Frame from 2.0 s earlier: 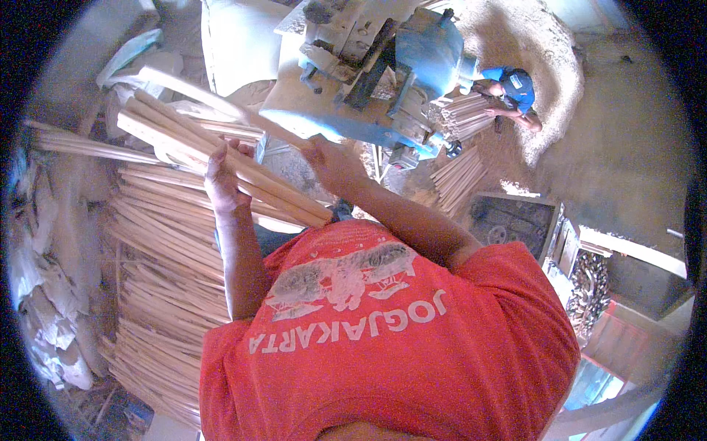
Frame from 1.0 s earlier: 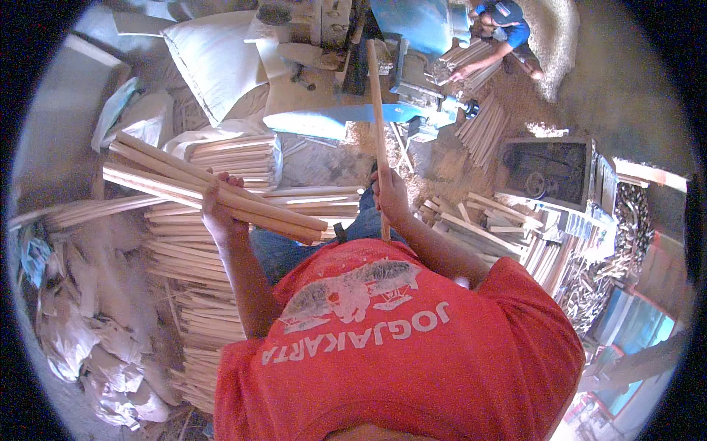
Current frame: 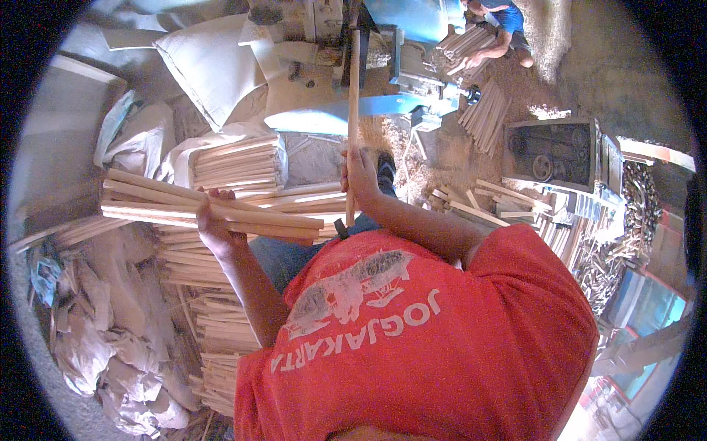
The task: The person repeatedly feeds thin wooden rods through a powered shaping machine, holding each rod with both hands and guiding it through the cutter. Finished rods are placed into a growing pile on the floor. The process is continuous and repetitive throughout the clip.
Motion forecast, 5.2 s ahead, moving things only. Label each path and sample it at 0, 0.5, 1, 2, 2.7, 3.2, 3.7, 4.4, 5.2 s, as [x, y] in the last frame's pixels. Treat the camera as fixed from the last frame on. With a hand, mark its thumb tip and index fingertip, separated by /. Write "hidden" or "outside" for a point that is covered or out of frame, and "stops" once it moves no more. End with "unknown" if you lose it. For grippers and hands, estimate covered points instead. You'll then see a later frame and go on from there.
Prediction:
thin wooden rod: [352, 123] [352, 121] [352, 114] [352, 106] [355, 96] [355, 95] [355, 101] [361, 107] [356, 92]
right hand: [354, 149]/[343, 157] [354, 148]/[342, 156] [353, 140]/[343, 149] [352, 130]/[342, 140] [353, 117]/[349, 124] [350, 94]/[347, 104] [354, 94]/[348, 106] [359, 125]/[358, 120] [346, 99]/[366, 70]

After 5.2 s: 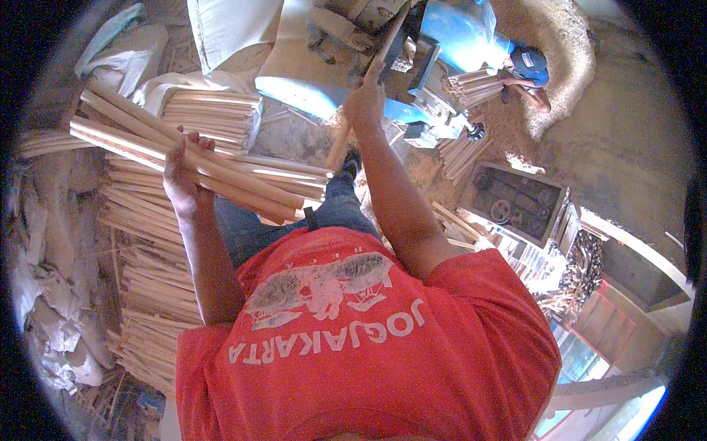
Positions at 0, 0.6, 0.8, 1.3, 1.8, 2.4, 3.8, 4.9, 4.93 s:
bundle of wooden rods: [186, 152] [190, 151] [193, 153] [197, 169] [198, 182] [202, 185] [209, 186] [218, 192] [218, 192]
thin wooden rod: [367, 84] [363, 80] [361, 80] [357, 80] [356, 80] [357, 81] [362, 77] [370, 63] [370, 62]
left hand: [178, 143]/[183, 130] [184, 142]/[188, 128] [186, 142]/[189, 129] [186, 156]/[190, 144] [188, 168]/[188, 156] [190, 172]/[189, 158] [196, 172]/[196, 158] [201, 181]/[202, 163] [201, 181]/[203, 163]
right hand: [354, 86]/[387, 67] [343, 86]/[381, 65] [342, 87]/[380, 63] [339, 90]/[335, 97] [348, 85]/[339, 93] [332, 108]/[324, 118] [312, 143]/[329, 108] [329, 120]/[353, 75] [329, 120]/[355, 73]

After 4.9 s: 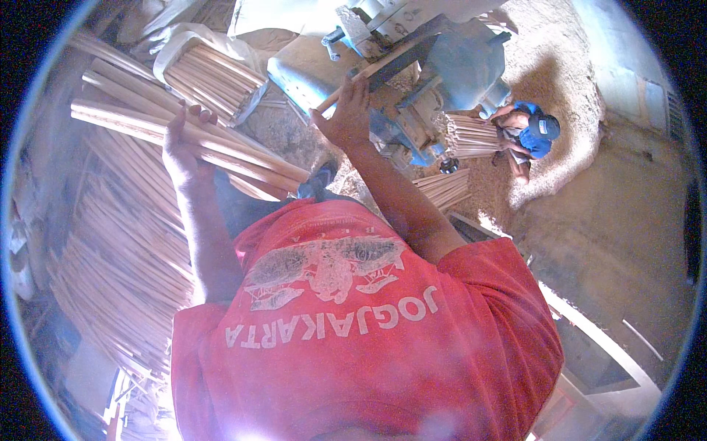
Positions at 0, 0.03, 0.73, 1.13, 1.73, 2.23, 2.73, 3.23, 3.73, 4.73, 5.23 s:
bundle of wooden rods: [188, 132] [188, 132] [191, 128] [195, 123] [199, 118] [198, 120] [201, 128] [203, 122] [197, 124] [199, 130] [200, 132]
thin wooden rod: [370, 71] [370, 70] [381, 62] [385, 59] [390, 56] [392, 53] [389, 57] [407, 48] [411, 49] [395, 42] hidden
left hand: [179, 114]/[187, 102] [178, 114]/[187, 102] [186, 109]/[189, 100] [189, 104]/[194, 97] [195, 97]/[200, 89] [194, 97]/[198, 91] [190, 97]/[196, 90] [189, 96]/[196, 89] [186, 96]/[192, 91] [185, 104]/[192, 95] [188, 106]/[194, 98]
right hand: [313, 111]/[351, 76] [313, 111]/[353, 76] [318, 104]/[373, 71] [323, 101]/[376, 68] [331, 96]/[381, 63] [336, 91]/[378, 63] [342, 83]/[385, 58] [350, 76]/[392, 49] [353, 75]/[376, 50] [363, 58]/[376, 55] [367, 56]/[373, 54]

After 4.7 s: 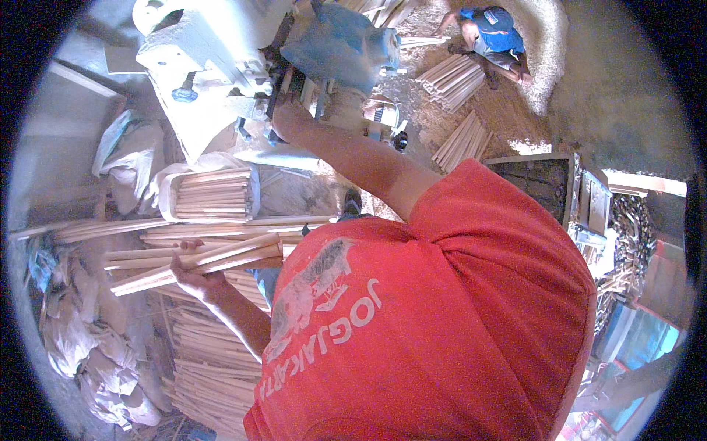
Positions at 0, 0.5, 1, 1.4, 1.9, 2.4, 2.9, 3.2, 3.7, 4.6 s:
bundle of wooden rods: [196, 261] [196, 262] [199, 261] [202, 264] [198, 264] [196, 263] [199, 260] [196, 257] [209, 249] [181, 236]
left hand: [174, 254]/[177, 244] [176, 254]/[179, 244] [178, 253]/[181, 245] [181, 253]/[186, 242] [181, 255]/[184, 244] [182, 255]/[186, 247] [186, 252]/[190, 241] [189, 247]/[195, 237] [195, 239]/[202, 223] [179, 224]/[177, 217]
right hand: [277, 115]/[286, 102] [278, 111]/[283, 104] [278, 105]/[285, 95] [281, 106]/[286, 102] [289, 99]/[294, 99] [292, 88]/[296, 86] [292, 80]/[298, 79] [269, 106]/[269, 99] [242, 232]/[249, 235] [316, 212]/[323, 220]

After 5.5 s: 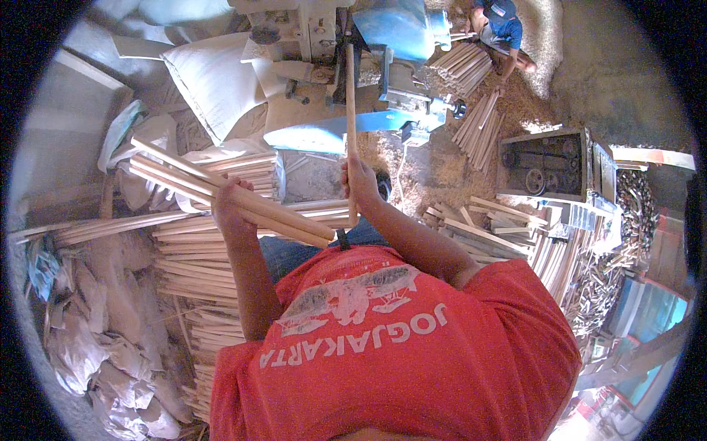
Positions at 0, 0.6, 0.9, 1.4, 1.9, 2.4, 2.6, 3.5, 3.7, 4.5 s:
bundle of wooden rods: [229, 195] [226, 206] [228, 205] [233, 207] [243, 210] [229, 214] [222, 216] [236, 221] stops
thin wooden rod: [351, 130] [345, 121] [346, 115] [347, 111] [341, 110] [339, 114] [340, 113] [334, 110] stops
left hand: [232, 181]/[227, 176] [229, 193]/[222, 185] [231, 193]/[224, 187] [241, 197]/[235, 191] [252, 204]/[247, 197] [231, 206]/[228, 196] [223, 207]/[220, 199] [238, 209]/[235, 202] [243, 208]/[237, 203] [242, 208]/[242, 205]
right hand: [353, 156]/[344, 169] [348, 142]/[336, 155] [343, 135]/[338, 145] [336, 138]/[354, 117] [329, 116]/[351, 96] [335, 119]/[330, 126] [338, 115]/[331, 124] [332, 112]/[324, 124] [328, 121]/[321, 133] [332, 108]/[326, 121]

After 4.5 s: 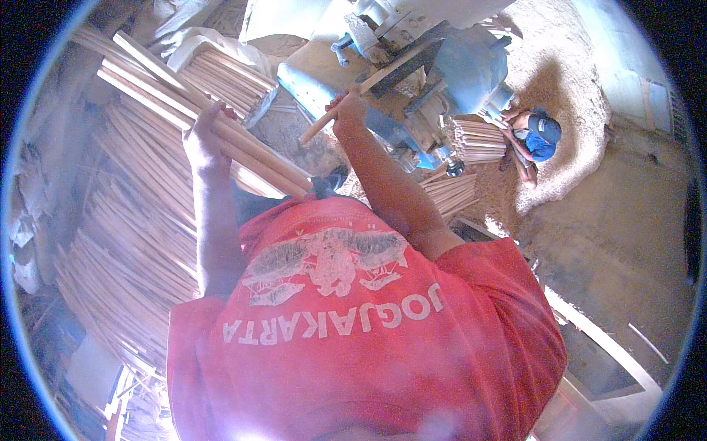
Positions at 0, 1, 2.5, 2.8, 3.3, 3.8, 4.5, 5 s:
bundle of wooden rods: [202, 118] [205, 116] [196, 101] [195, 105] [197, 107] [198, 111] stops
thin wooden rod: [358, 89] [358, 91] [366, 89] [370, 87] [378, 79] [381, 78] [390, 72] [391, 70]
left hand: [216, 107]/[218, 105] [218, 106]/[217, 102] [199, 90]/[210, 88] [200, 93]/[207, 88] [200, 96]/[210, 91] [207, 102]/[206, 94] [208, 98]/[211, 91] [210, 100]/[212, 93]
right hand: [358, 86]/[343, 91] [348, 94]/[333, 101] [313, 138]/[330, 111] [322, 131]/[338, 108] [323, 117]/[345, 101] [332, 115]/[365, 83] [337, 108]/[383, 77] [339, 108]/[387, 75]

